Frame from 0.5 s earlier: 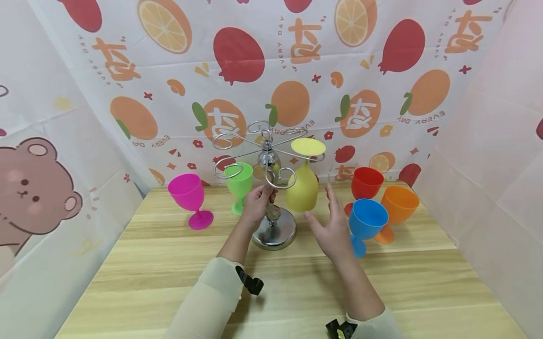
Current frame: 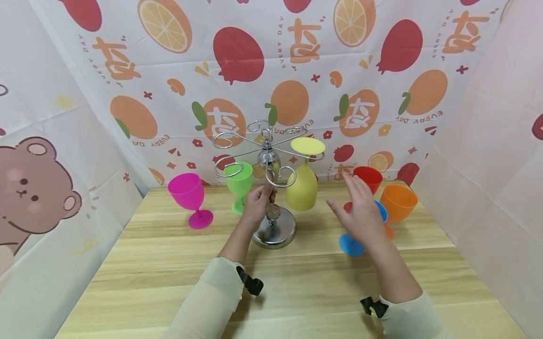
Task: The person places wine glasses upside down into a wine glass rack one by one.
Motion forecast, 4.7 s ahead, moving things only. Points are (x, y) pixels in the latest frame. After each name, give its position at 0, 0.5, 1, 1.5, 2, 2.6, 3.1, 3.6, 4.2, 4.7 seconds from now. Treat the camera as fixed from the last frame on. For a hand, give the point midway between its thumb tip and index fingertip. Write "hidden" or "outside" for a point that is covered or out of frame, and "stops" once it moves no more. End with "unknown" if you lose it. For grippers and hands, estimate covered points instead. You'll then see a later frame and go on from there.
blue plastic wine glass: (360, 232) (360, 232) (358, 224) (356, 223) (346, 227) (323, 224) (312, 218) (306, 219) (300, 217) (290, 216)
left hand: (259, 190) (258, 191) (258, 192) (250, 187) (243, 200) (257, 207) (284, 221) (284, 219) (273, 213) (259, 206)
right hand: (321, 188) (333, 199) (336, 203) (337, 204) (333, 196) (323, 195) (318, 194) (312, 196) (303, 197) (289, 210)

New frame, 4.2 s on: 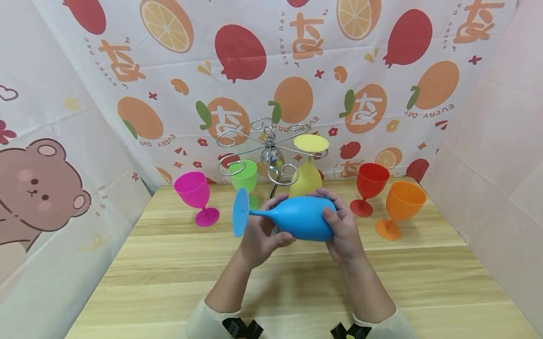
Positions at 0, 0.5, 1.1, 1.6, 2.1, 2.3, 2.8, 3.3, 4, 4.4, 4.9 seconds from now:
blue plastic wine glass: (296, 218) (286, 216) (287, 218) (293, 212) (300, 202) (299, 201) (297, 195) (295, 195) (293, 193) (289, 193) (287, 195)
left hand: (275, 212) (261, 205) (258, 203) (263, 204) (272, 208) (272, 207) (267, 201) stops
right hand: (305, 196) (291, 208) (280, 219) (284, 215) (295, 204) stops

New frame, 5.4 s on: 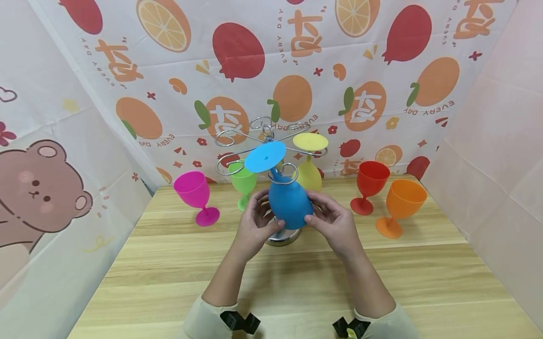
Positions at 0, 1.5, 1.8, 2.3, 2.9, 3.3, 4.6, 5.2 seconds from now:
left hand: (263, 204) (262, 203) (261, 204) (261, 208) (261, 210) (260, 208) (242, 188) (258, 172)
right hand: (293, 204) (289, 205) (288, 206) (286, 210) (284, 212) (285, 211) (285, 207) (274, 197)

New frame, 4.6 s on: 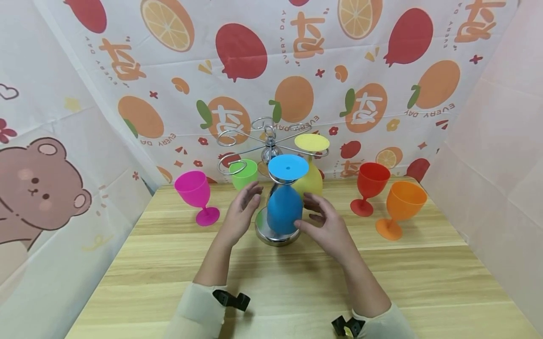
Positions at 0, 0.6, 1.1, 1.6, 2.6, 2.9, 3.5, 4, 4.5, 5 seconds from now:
yellow plastic wine glass: (312, 177) (312, 177) (312, 177) (317, 174) (300, 167) stops
blue plastic wine glass: (285, 203) (284, 204) (284, 203) (294, 201) (314, 192) stops
left hand: (244, 188) (260, 173) (265, 174) (265, 180) (267, 179) (267, 180) (265, 182) (262, 193) (263, 196) (263, 197)
right hand: (286, 207) (276, 197) (269, 197) (279, 196) (300, 186) (301, 185) (302, 186) (319, 184) (370, 178) (377, 187)

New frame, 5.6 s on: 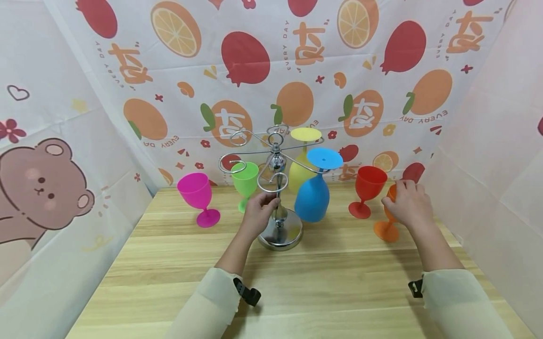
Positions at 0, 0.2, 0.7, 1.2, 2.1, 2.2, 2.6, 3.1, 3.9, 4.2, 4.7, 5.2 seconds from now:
orange plastic wine glass: (392, 212) (392, 212) (391, 215) (370, 212) (329, 209) (323, 208) (316, 209) (306, 214) (294, 214) (290, 214) (286, 214) (289, 206)
left hand: (265, 198) (265, 199) (264, 200) (258, 200) (259, 212) (262, 216) (281, 231) (285, 226) (274, 222) (269, 222) (264, 215) (269, 210)
right hand: (378, 192) (378, 192) (376, 193) (363, 189) (337, 193) (334, 194) (325, 200) (314, 204) (303, 211) (296, 219) (281, 227) (285, 218)

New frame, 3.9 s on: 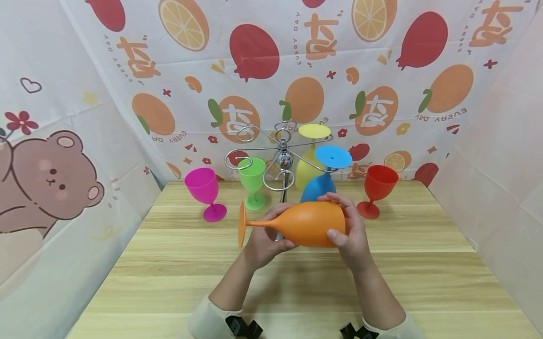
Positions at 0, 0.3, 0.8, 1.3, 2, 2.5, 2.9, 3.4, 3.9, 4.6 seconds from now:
orange plastic wine glass: (302, 225) (298, 224) (294, 223) (297, 215) (294, 207) (293, 206) stops
left hand: (280, 224) (275, 224) (271, 216) (276, 212) (274, 207) (271, 205) stops
right hand: (311, 213) (303, 221) (287, 229) (292, 220) stops

